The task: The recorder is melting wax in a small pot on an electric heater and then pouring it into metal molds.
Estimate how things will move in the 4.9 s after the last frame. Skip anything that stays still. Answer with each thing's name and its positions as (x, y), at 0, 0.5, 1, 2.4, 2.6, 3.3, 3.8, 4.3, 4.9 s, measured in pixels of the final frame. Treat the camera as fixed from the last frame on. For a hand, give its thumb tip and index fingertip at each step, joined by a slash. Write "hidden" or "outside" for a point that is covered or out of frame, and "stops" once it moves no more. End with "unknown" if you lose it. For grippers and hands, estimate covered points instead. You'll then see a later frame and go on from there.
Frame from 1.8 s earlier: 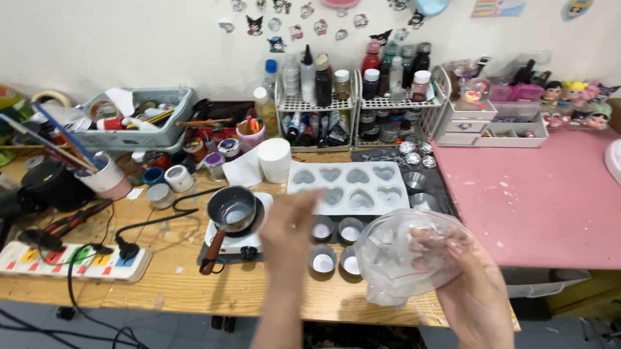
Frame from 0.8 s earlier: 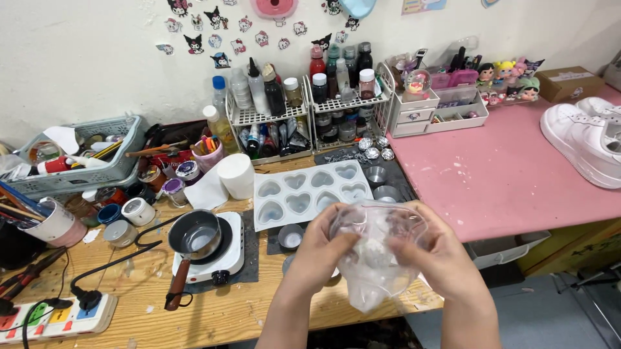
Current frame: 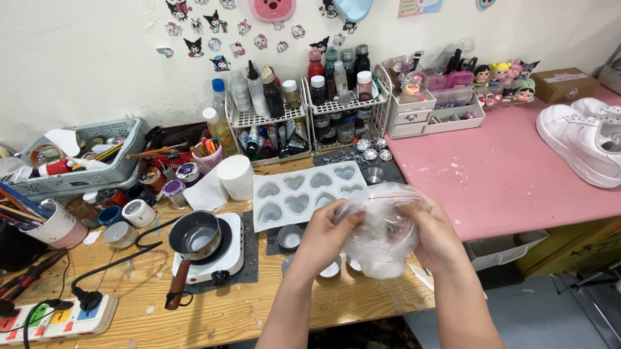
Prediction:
clear zip bag of white wax flakes: (379, 231) (374, 240) (358, 230) (350, 232) (344, 226) (310, 224) (311, 227) (317, 222) (318, 208)
metal spoon: hidden hidden hidden hidden hidden (416, 238) (446, 233) (379, 215) (346, 189)
left hand: (364, 218)/(367, 219) (358, 220)/(359, 211) (343, 220)/(336, 211) (321, 237)/(340, 225) (317, 233)/(329, 220) (285, 232)/(294, 219) (292, 232)/(295, 216) (286, 227)/(286, 214) (286, 196)/(287, 181)
right hand: (401, 201)/(390, 195) (386, 210)/(378, 204) (370, 231)/(369, 199) (364, 196)/(363, 193) (369, 196)/(376, 178) (426, 260)/(436, 258) (459, 242)/(461, 235) (424, 214)/(414, 215) (363, 171)/(356, 186)

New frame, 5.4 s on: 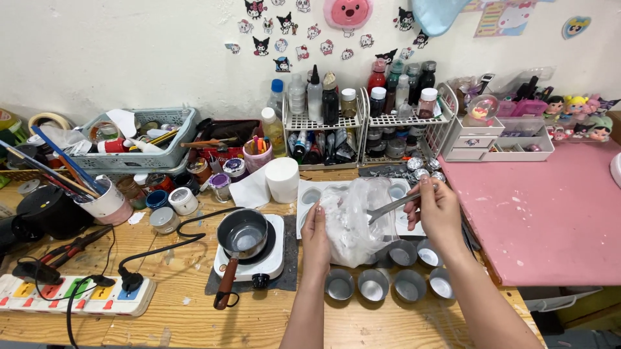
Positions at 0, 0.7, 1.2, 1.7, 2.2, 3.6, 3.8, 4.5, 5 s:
clear zip bag of white wax flakes: (355, 223) (336, 216) (348, 200) (337, 218) (347, 213) (345, 215) (348, 214) (357, 196) (348, 215)
metal spoon: (396, 204) (363, 176) (259, 207) (299, 177) (367, 196) (403, 173) (355, 177) (266, 205) (390, 172)
left hand: (319, 209)/(322, 200) (302, 215)/(305, 208) (312, 214)/(309, 202) (305, 216)/(308, 208) (311, 212)/(312, 200) (310, 216)/(310, 204) (311, 215)/(311, 205) (312, 219)/(317, 208) (311, 214)/(312, 203)
right hand: (425, 178)/(412, 195) (396, 141)/(389, 157) (269, 204)/(269, 200) (326, 153)/(320, 163) (377, 178)/(376, 187) (439, 143)/(429, 157) (387, 144)/(377, 159) (279, 211)/(277, 205) (411, 147)/(405, 158)

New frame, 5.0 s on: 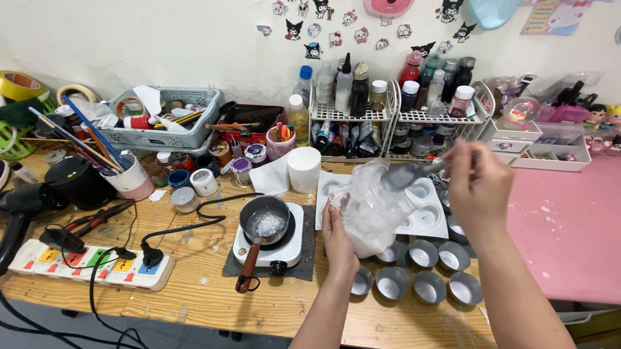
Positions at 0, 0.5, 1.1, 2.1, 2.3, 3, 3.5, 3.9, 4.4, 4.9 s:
clear zip bag of white wax flakes: (371, 211) (378, 215) (372, 213) (377, 195) (382, 194) (366, 210) (374, 210) (402, 223) (421, 235) (440, 250)
metal spoon: (427, 171) (396, 197) (425, 190) (277, 196) (276, 200) (536, 214) (523, 265) (506, 286) (556, 323) (556, 323)
left hand: (332, 207)/(333, 196) (336, 206)/(339, 192) (333, 208)/(335, 194) (342, 210)/(338, 199) (341, 211)/(338, 201) (330, 214)/(330, 205) (341, 211)/(340, 198) (364, 217)/(363, 202) (372, 242)/(365, 226) (370, 259)/(370, 244)
right hand: (454, 145)/(444, 157) (407, 182)/(401, 192) (459, 164)/(446, 179) (297, 196)/(296, 190) (298, 206)/(295, 199) (585, 239)/(561, 232) (536, 298)/(532, 288) (509, 311)/(512, 299) (438, 274)/(477, 235) (499, 225)/(527, 225)

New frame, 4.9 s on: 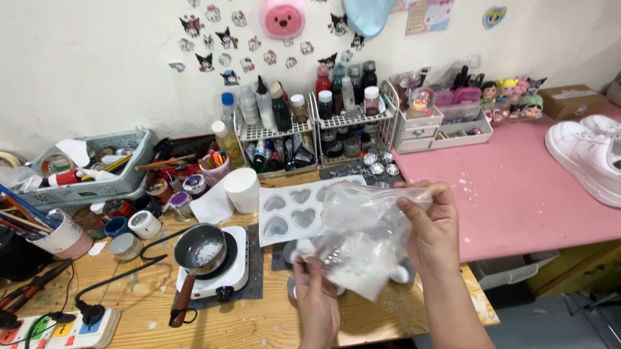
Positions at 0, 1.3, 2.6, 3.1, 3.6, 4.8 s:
clear zip bag of white wax flakes: (363, 238) (346, 235) (355, 226) (336, 212) (353, 220) (360, 247)
left hand: (310, 260)/(311, 247) (280, 255)/(285, 251) (287, 262)/(290, 254) (290, 264)/(293, 249) (324, 235)/(301, 209) (315, 220)/(310, 219)
right hand: (398, 206)/(417, 202) (399, 166)/(398, 161) (382, 159)/(379, 154) (387, 226)/(398, 198) (398, 216)/(416, 190) (382, 270)/(382, 232)

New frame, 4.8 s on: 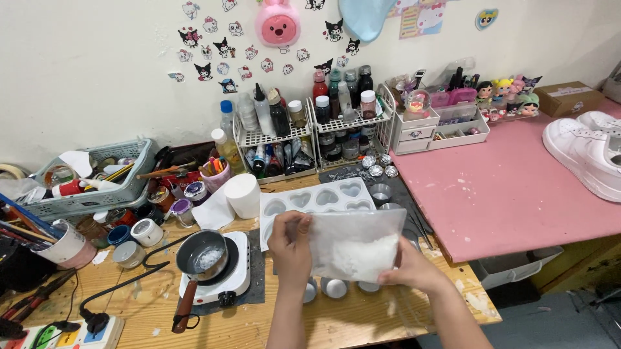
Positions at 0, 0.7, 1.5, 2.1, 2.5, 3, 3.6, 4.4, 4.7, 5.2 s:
clear zip bag of white wax flakes: (355, 245) (378, 235) (458, 200) (462, 194) stops
metal spoon: (431, 272) (431, 272) (431, 272) (396, 237) (380, 235) (375, 230) (397, 223) (99, 253) (93, 261) (100, 257)
left hand: (310, 219)/(304, 218) (349, 248)/(344, 240) (304, 272)/(303, 262) (287, 289)/(290, 283) (222, 328)/(217, 325) (191, 318)/(169, 310) (184, 316)/(175, 309) (192, 314)/(180, 304) stops
right hand: (378, 267)/(377, 230) (396, 262)/(404, 238) (464, 179)/(474, 171) (425, 260)/(432, 258) (417, 268)/(430, 267) (433, 249)/(435, 236) (457, 238)/(457, 238) (230, 236)/(223, 231) (206, 246)/(199, 241) (205, 243)/(201, 239)

